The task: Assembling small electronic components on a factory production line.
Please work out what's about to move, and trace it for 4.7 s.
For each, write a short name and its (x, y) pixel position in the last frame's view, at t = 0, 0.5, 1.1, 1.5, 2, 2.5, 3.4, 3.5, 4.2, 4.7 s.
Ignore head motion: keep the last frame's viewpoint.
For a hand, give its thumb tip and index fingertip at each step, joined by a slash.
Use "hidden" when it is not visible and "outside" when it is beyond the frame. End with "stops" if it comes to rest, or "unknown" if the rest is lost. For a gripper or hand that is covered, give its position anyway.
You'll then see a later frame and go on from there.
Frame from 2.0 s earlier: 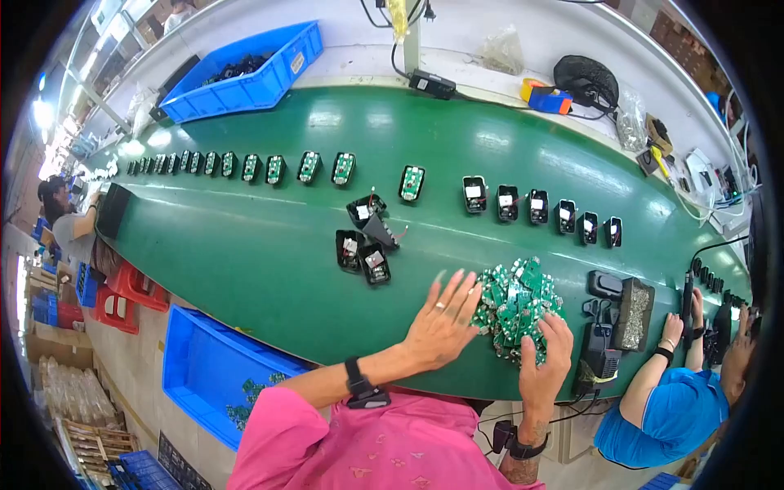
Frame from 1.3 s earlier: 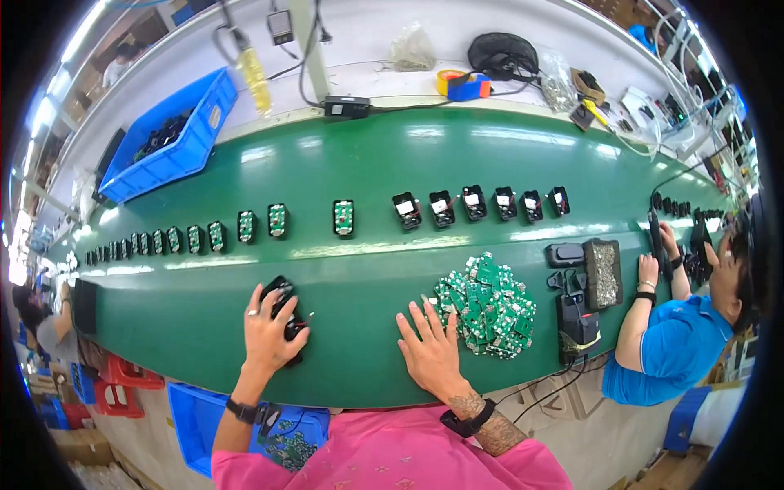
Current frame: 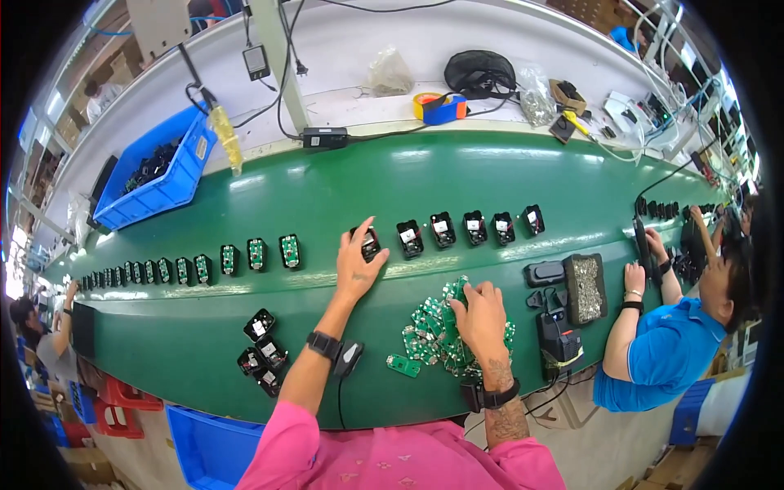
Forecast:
black plastic housing: (366, 241) (390, 321) (401, 341) (399, 344) (402, 342) (402, 335) (401, 342) (405, 345) (402, 338) (401, 361)
green circuit board: hidden (427, 335) (414, 348) (420, 356) (410, 349) (411, 345) (412, 354) (415, 356) (409, 347) (424, 363)
left hand: (384, 255)/(371, 218) (407, 343)/(413, 335) (418, 365)/(400, 310) (417, 369)/(410, 324) (406, 354)/(410, 322) (405, 351)/(403, 316) (403, 363)/(409, 324) (403, 364)/(411, 326) (406, 363)/(407, 324) (405, 378)/(419, 345)
right hand: (460, 300)/(469, 288) (447, 328)/(438, 336) (432, 342)/(429, 346) (434, 349)/(432, 355) (424, 350)/(424, 338) (413, 359)/(409, 352) (421, 364)/(422, 364) (421, 366)/(422, 366) (419, 355)/(417, 354) (440, 357)/(439, 364)

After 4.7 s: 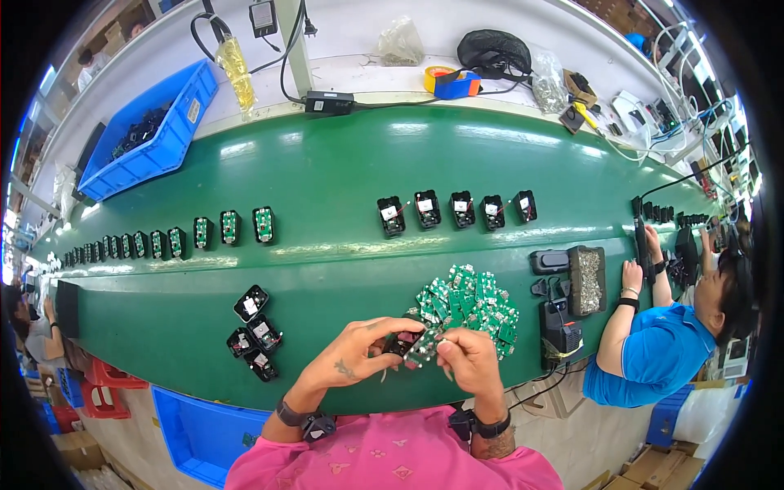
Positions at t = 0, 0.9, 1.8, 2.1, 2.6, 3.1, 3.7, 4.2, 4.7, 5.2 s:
black plastic housing: (401, 344) (412, 323) (390, 302) (399, 300) (313, 211) (312, 218) stops
black plastic housing: (391, 216) (391, 216) (391, 216) (391, 216) (391, 216) (376, 224) (405, 297) (408, 297) (422, 304) (421, 321)
green circuit board: (424, 347) (410, 330) (390, 300) (399, 298) (313, 211) (311, 217) stops
green circuit board: hidden hidden (409, 346) (409, 346) (409, 346) (402, 356) (438, 317) (422, 314) (420, 316) (423, 322)
left hand: (403, 363)/(419, 327) (406, 328)/(411, 303) (382, 309)/(387, 282) (386, 311)/(393, 285) (298, 216)/(291, 194) (381, 248)/(360, 206) (410, 312)/(415, 310) (409, 319)/(416, 310) (413, 325)/(411, 286) (416, 329)/(423, 296)
right hand: (441, 340)/(439, 348) (421, 328)/(428, 330) (398, 307)/(395, 279) (400, 313)/(395, 282) (437, 324)/(438, 312) (416, 363)/(411, 351) (447, 319)/(445, 309) (433, 317)/(435, 308) (433, 316)/(437, 311) (430, 321)/(423, 316)

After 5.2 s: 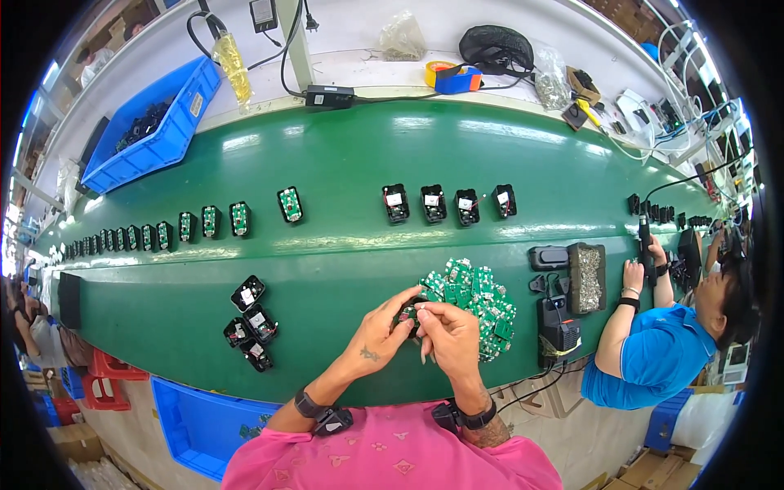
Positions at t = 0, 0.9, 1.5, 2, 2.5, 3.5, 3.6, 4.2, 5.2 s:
black plastic housing: (410, 315) (407, 312) (414, 316) (415, 314) (403, 311) (421, 308) (425, 308) (421, 316) (408, 300)
green circuit board: (414, 315) (411, 328) (412, 334) (417, 330) (409, 323) (416, 331) (418, 329) (424, 318) (407, 304)
left hand: (408, 322)/(416, 288) (399, 340)/(413, 299) (404, 345)/(418, 303) (406, 341)/(419, 301) (395, 330)/(402, 294) (408, 331)/(424, 306) (405, 328)/(422, 304) (411, 323)/(419, 296) (399, 299)/(400, 280)
right hand: (423, 314)/(415, 309) (420, 340)/(424, 343) (424, 346)/(425, 350) (422, 341)/(424, 345) (427, 321)/(426, 321) (422, 328)/(425, 332) (420, 327)/(423, 331) (432, 317)/(436, 324) (412, 299)/(412, 279)

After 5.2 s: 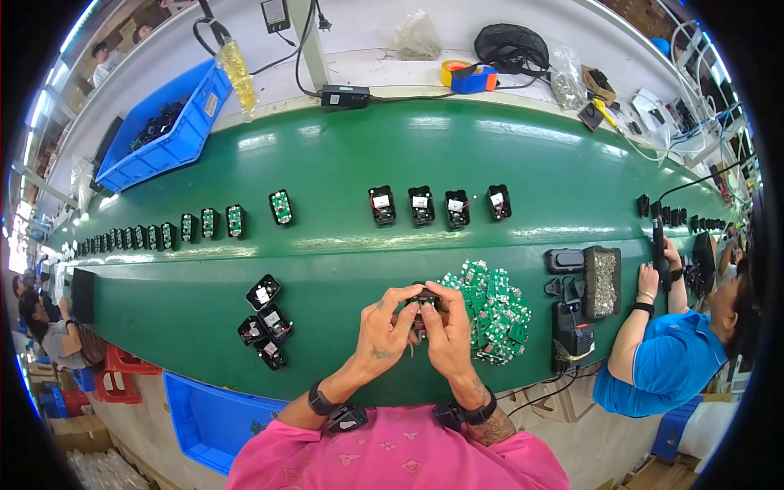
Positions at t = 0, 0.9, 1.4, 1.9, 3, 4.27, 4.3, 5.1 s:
black plastic housing: (423, 307) (319, 199) stops
black plastic housing: (382, 206) (377, 205) (415, 260) (426, 294) (406, 295) (429, 299) (429, 299) (438, 296)
green circuit board: (421, 311) (319, 197) stops
green circuit board: hidden hidden (415, 281) (425, 303) (424, 311) (414, 301) stops
left hand: (413, 306)/(415, 286) (387, 228)/(362, 182) (405, 291)/(406, 241) (414, 314)/(422, 292) (404, 306)/(416, 302) (414, 312)/(418, 282) stops
right hand: (427, 306)/(427, 286) (446, 291)/(460, 271) (409, 289)/(414, 272) (415, 309)/(423, 292) (440, 306)/(440, 314) (428, 303)/(430, 286) (427, 303)/(430, 285) (419, 306)/(424, 297)

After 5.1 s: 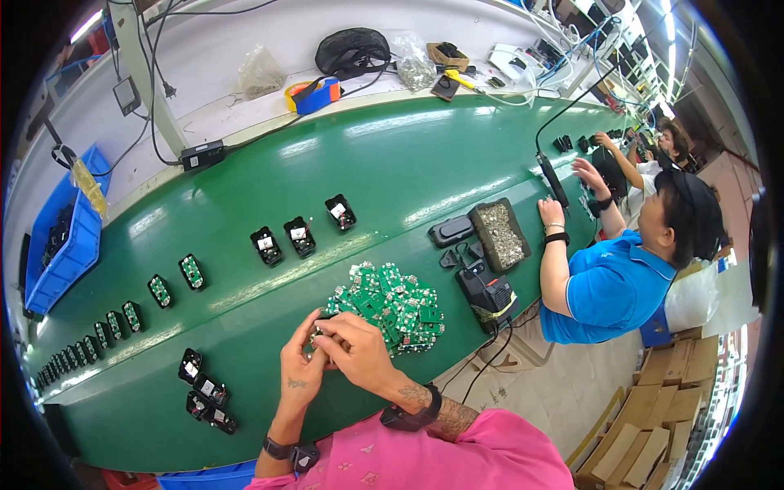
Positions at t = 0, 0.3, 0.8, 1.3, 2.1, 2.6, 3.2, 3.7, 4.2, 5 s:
black plastic housing: (322, 325) (307, 329) (283, 328) (284, 328) (284, 340) (291, 343) (309, 364) (315, 351) (310, 347) (304, 342)
green circuit board: (318, 333) (303, 340) (290, 339) (289, 344) (296, 345) (301, 351) (326, 361) (315, 356) (309, 347) (305, 345)
left hand: (326, 342)/(317, 313) (321, 343)/(308, 310) (317, 349)/(298, 308) (319, 350)/(302, 308) (321, 360)/(319, 319) (323, 346)/(307, 305) (338, 358)/(328, 320) (325, 351)/(319, 320) (319, 343)/(315, 325) (320, 339)/(311, 325)
right hand: (322, 337)/(323, 327) (323, 341)/(321, 336) (333, 341)/(333, 340) (334, 347)/(335, 345) (334, 350)/(339, 349) (339, 327)/(343, 329) (350, 323)/(353, 338) (342, 350)/(352, 358) (339, 340)/(344, 335) (329, 335)/(320, 316)

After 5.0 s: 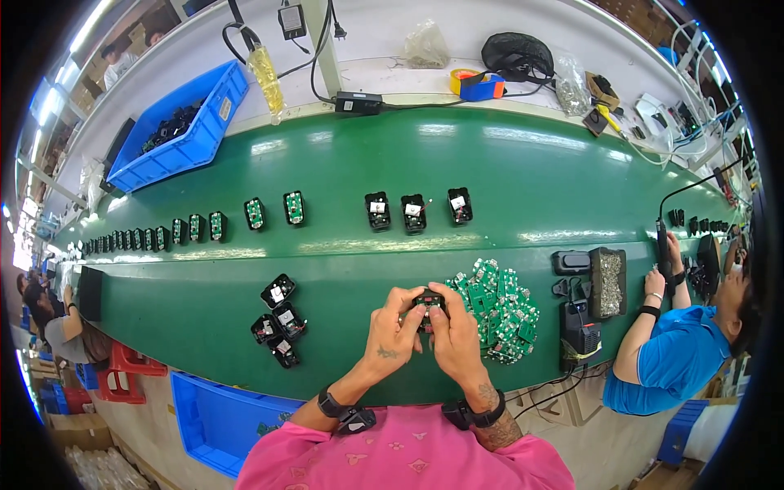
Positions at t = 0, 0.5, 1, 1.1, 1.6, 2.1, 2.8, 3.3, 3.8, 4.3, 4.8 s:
black plastic housing: (428, 307) (350, 248) (326, 205) stops
black plastic housing: (377, 211) (377, 211) (377, 211) (377, 211) (374, 248) (423, 299) (435, 324) (441, 306) (451, 305) (453, 307) (448, 298)
green circuit board: (428, 311) (350, 247) (326, 204) stops
green circuit board: hidden hidden hidden hidden (461, 294) (459, 300) (448, 330) (443, 324) (444, 316) stops
left hand: (422, 309)/(418, 292) (344, 245)/(341, 234) (352, 221)/(336, 187) (373, 230)/(354, 189) (390, 272)/(380, 227) (424, 307)/(438, 300) (437, 330)/(448, 327) (437, 328)/(459, 307) (439, 328)/(440, 291) (439, 325)/(442, 291) (438, 322)/(439, 283)
right hand: (433, 309)/(431, 288) (419, 304)/(424, 282) (462, 314)/(469, 295) (454, 317)/(458, 295) (475, 305)/(477, 291) (467, 315)/(472, 307) (454, 331)/(460, 309) (454, 326)/(454, 327) (454, 318)/(459, 320) (455, 317)/(449, 316) (451, 327)/(455, 327)

